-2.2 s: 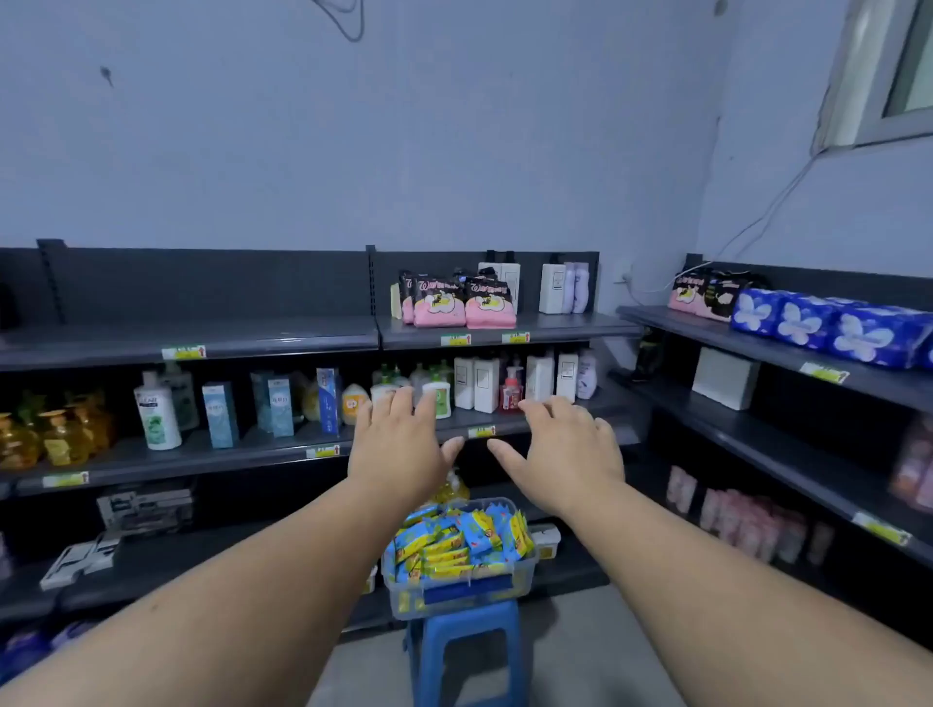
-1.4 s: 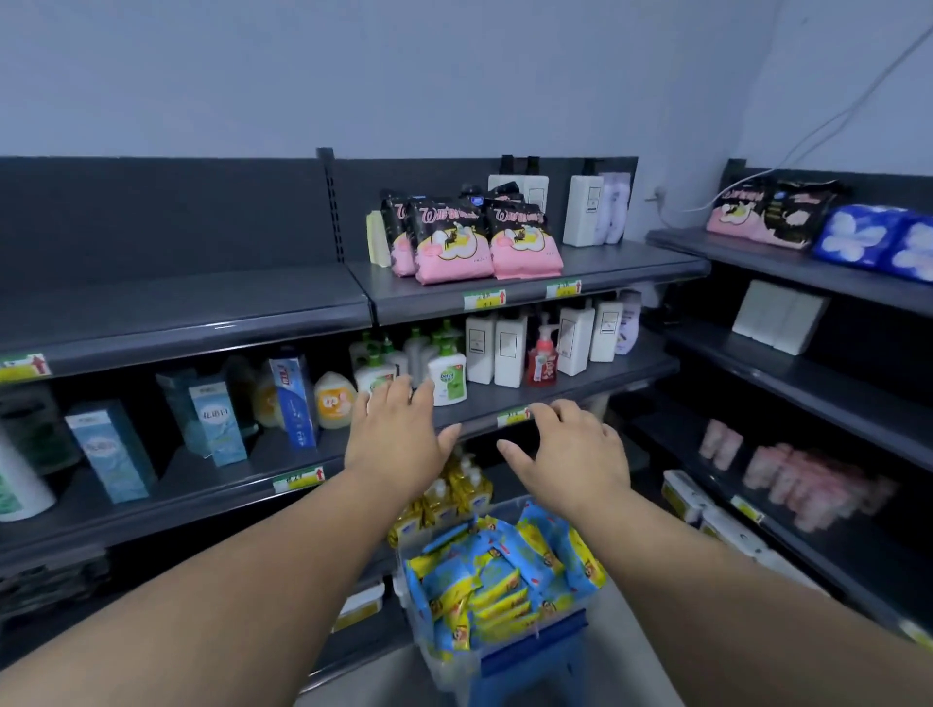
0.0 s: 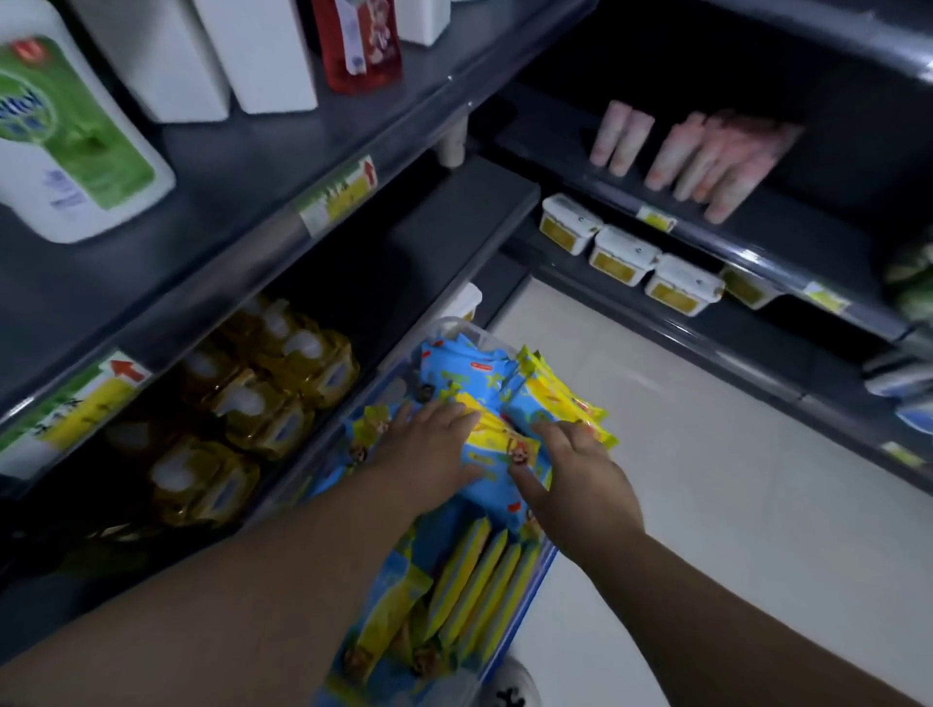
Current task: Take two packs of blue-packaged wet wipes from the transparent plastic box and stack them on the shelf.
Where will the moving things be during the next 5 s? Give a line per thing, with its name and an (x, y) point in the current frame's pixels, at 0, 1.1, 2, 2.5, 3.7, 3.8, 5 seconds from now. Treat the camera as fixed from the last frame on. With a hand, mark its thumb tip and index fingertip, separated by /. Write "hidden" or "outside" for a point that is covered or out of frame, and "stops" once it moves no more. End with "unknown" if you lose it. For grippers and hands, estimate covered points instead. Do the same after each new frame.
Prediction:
blue and yellow wet wipes pack: (493, 459) (467, 430) (404, 466) (370, 266) hidden hidden hidden
blue and yellow wet wipes pack: hidden hidden (463, 420) (547, 118) hidden hidden hidden
left hand: (487, 462)/(479, 398) (455, 422)/(459, 360) (380, 425)/(388, 360) (282, 221)/(265, 107) unknown
right hand: (513, 457)/(531, 412) (483, 406)/(479, 363) (481, 450)/(463, 379) (516, 213)/(550, 113) unknown

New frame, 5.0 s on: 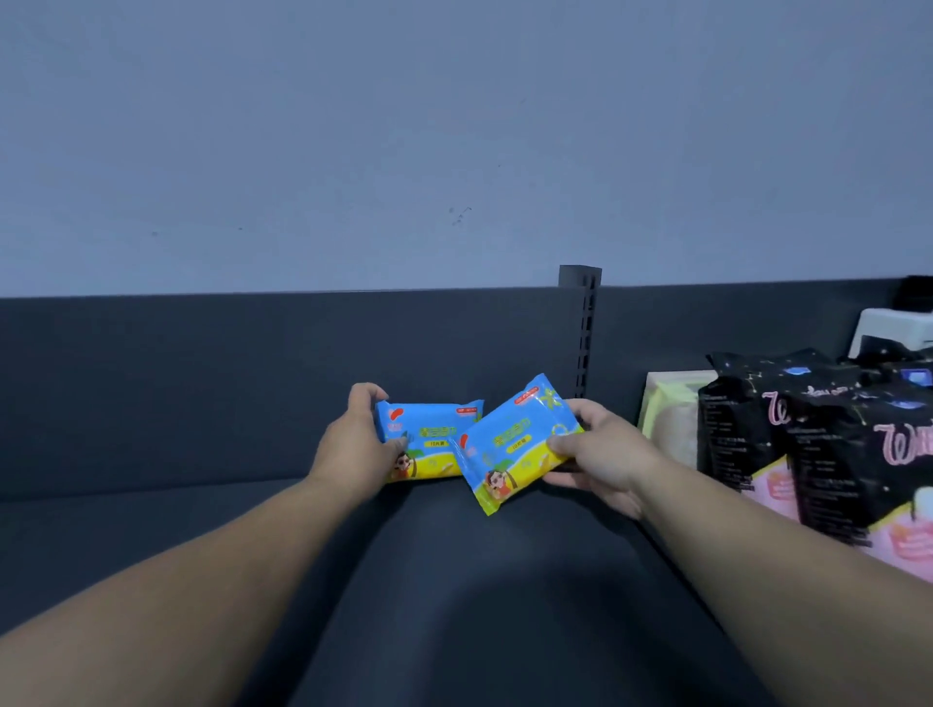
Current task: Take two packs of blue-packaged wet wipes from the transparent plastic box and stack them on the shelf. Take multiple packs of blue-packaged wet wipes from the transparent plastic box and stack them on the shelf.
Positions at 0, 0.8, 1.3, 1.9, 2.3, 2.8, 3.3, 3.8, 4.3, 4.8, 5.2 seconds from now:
blue and yellow wet wipes pack: (429, 439) (449, 415) (477, 410) (474, 422) stops
blue and yellow wet wipes pack: (516, 442) (476, 453) (481, 460) (487, 487) stops
left hand: (401, 434)/(384, 402) (442, 440)/(410, 401) (453, 454)/(428, 394) (545, 505)/(530, 412) outside unknown
right hand: (547, 446)/(539, 418) (508, 463)/(509, 409) (522, 464)/(522, 407) (604, 549)/(645, 465) outside unknown

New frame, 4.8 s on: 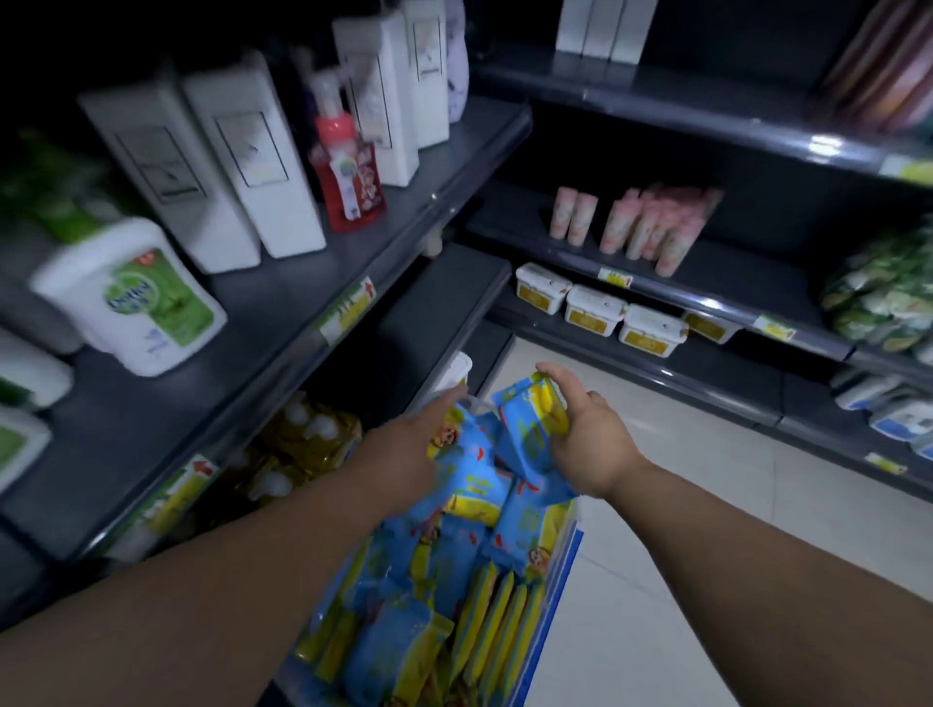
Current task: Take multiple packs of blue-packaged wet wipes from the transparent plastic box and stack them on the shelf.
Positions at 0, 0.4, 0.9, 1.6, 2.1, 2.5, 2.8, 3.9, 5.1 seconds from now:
blue and yellow wet wipes pack: (466, 466) (363, 393) hidden hidden hidden hidden hidden hidden hidden
blue and yellow wet wipes pack: (531, 426) (503, 353) outside hidden hidden hidden hidden hidden hidden
left hand: (438, 459)/(467, 383) (354, 349)/(329, 308) unknown
right hand: (555, 431)/(541, 358) (533, 360)/(545, 278) unknown

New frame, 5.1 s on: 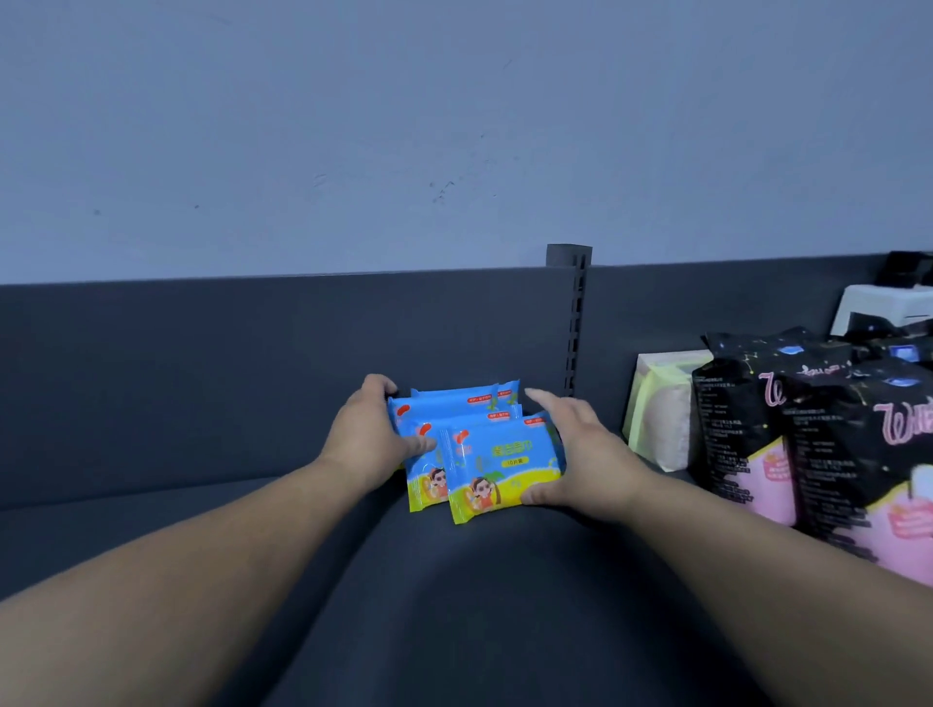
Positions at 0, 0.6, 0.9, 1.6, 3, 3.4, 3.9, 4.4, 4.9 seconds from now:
blue and yellow wet wipes pack: (434, 448) (440, 417) (460, 410) (476, 421) stops
blue and yellow wet wipes pack: (501, 466) (480, 457) (475, 452) stops
left hand: (432, 439)/(398, 397) (451, 444)/(404, 377) (441, 450)/(413, 371) (478, 466)/(442, 375) outside outside outside outside outside
right hand: (522, 495)/(526, 394) (497, 477)/(513, 393) (497, 484)/(509, 389) (555, 512)/(600, 412) unknown

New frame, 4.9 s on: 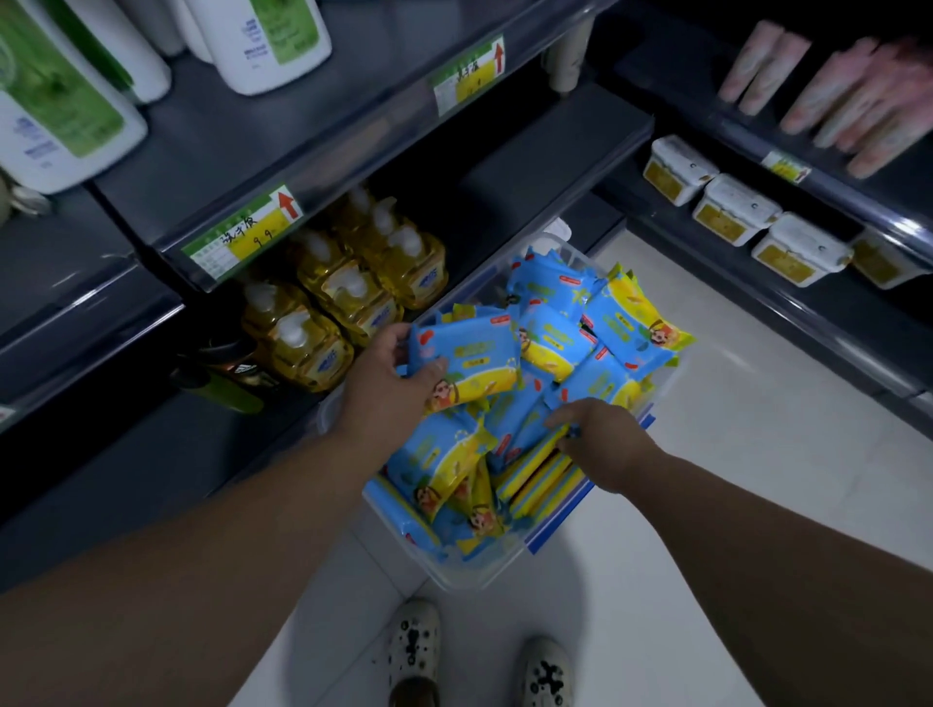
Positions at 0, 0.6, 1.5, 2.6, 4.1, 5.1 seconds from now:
blue and yellow wet wipes pack: (466, 360) (444, 268) hidden hidden hidden hidden
blue and yellow wet wipes pack: (532, 459) (587, 329) hidden hidden hidden hidden
left hand: (444, 353)/(421, 324) (419, 267)/(381, 239) unknown
right hand: (567, 433)/(546, 420) (641, 314)/(642, 316) unknown

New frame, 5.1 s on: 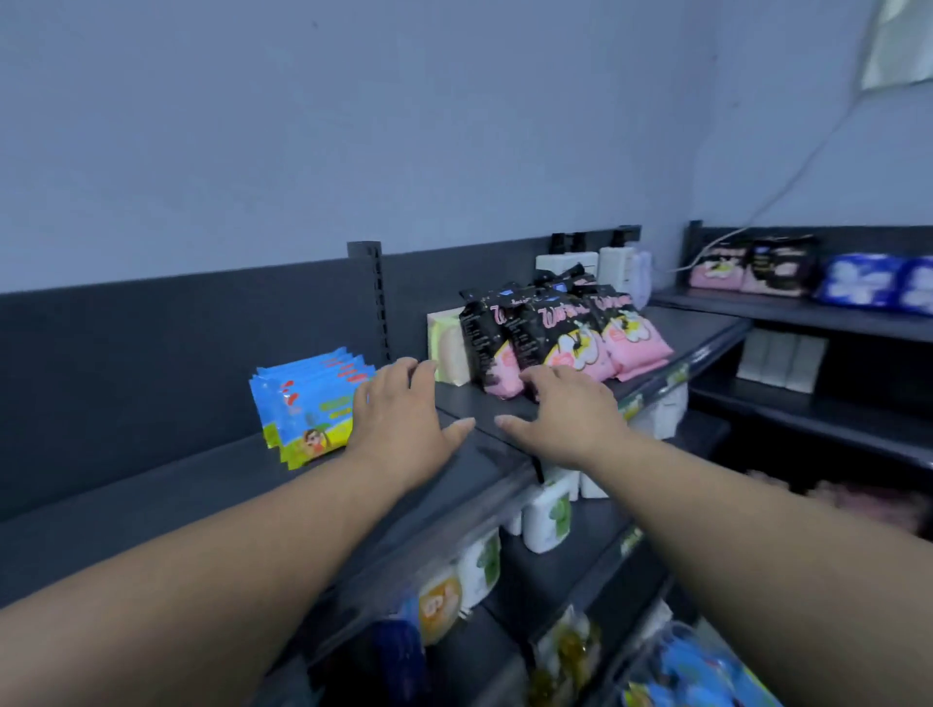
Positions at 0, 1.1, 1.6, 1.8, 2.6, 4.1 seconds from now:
blue and yellow wet wipes pack: hidden hidden (743, 706) (743, 706) (719, 643) (598, 514)
blue and yellow wet wipes pack: hidden (788, 701) (788, 701) (772, 694) (774, 691) (645, 498)
left hand: (475, 408)/(432, 352) (831, 677)/(764, 618) (776, 706)/(737, 662) outside/(724, 667) (716, 654)/(703, 638) (583, 558)/(577, 515)
right hand: (493, 415)/(521, 374) outside outside/(818, 689) outside/(791, 694) (789, 691)/(791, 692) (677, 556)/(683, 426)

